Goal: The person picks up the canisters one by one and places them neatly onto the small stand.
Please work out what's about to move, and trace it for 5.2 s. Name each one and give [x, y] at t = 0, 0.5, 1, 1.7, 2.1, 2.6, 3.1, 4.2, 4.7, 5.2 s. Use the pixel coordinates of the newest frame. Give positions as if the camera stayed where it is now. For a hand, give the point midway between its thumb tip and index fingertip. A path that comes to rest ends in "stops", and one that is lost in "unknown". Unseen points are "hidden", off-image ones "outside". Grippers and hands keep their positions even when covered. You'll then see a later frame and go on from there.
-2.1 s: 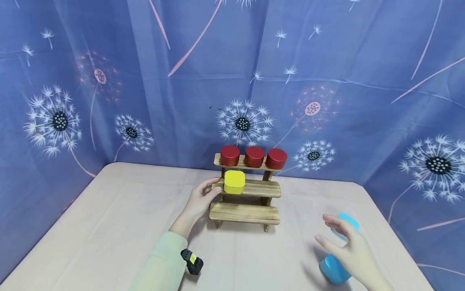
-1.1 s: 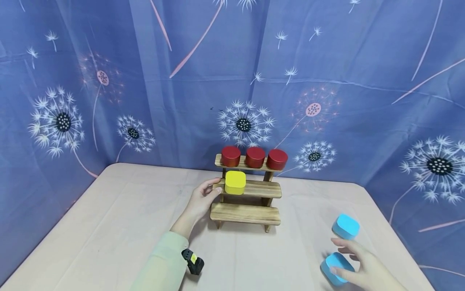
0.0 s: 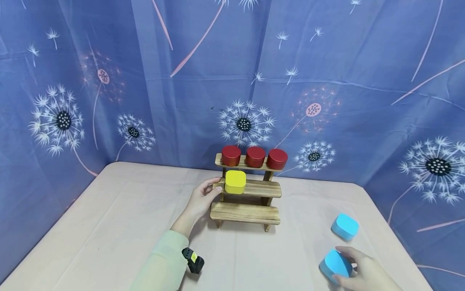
blue square canister: [335, 266] [333, 259] [330, 251] [324, 241] [320, 234] [316, 224] [311, 219] [298, 208] [293, 202] [290, 197]
right hand: [336, 261] [335, 254] [331, 246] [325, 235] [321, 230] [316, 219] [313, 214] [301, 205] [297, 199] [295, 195]

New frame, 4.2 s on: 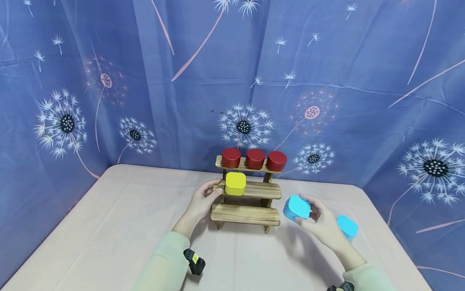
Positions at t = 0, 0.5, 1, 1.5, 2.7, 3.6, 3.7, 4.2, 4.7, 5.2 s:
blue square canister: [297, 209] [293, 202] [289, 198] [284, 195] [274, 190] [267, 187] stops
right hand: [301, 206] [296, 200] [294, 196] [289, 193] [281, 190] [275, 187] [274, 187] [275, 186] [277, 187] [284, 191]

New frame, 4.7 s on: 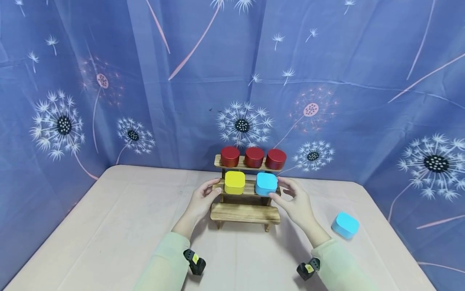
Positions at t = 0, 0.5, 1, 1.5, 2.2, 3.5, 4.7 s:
right hand: [276, 186] [283, 189] [289, 193] [297, 197] [311, 203] [333, 207] [349, 213]

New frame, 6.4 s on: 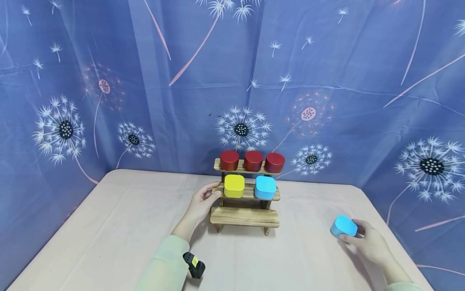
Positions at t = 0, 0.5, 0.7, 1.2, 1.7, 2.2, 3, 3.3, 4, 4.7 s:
blue square canister: [344, 228] [342, 225] [340, 223] [338, 220] [332, 218] [329, 217] [319, 214] [315, 213] [310, 211] [303, 211]
right hand: [350, 227] [348, 224] [347, 223] [344, 220] [338, 218] [334, 217] [325, 213] [320, 212] [317, 211] [309, 210]

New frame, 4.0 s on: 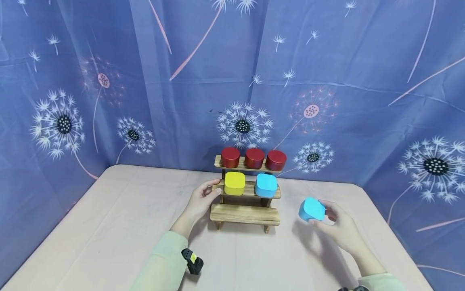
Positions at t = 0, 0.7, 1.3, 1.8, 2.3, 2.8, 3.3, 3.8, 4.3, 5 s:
blue square canister: [312, 210] [304, 210] [299, 211] [294, 211] [289, 213] [282, 214] [276, 213] [268, 214] [260, 215] [252, 213]
right hand: [318, 210] [310, 210] [304, 210] [299, 211] [293, 212] [286, 213] [280, 212] [273, 212] [265, 214] [256, 214]

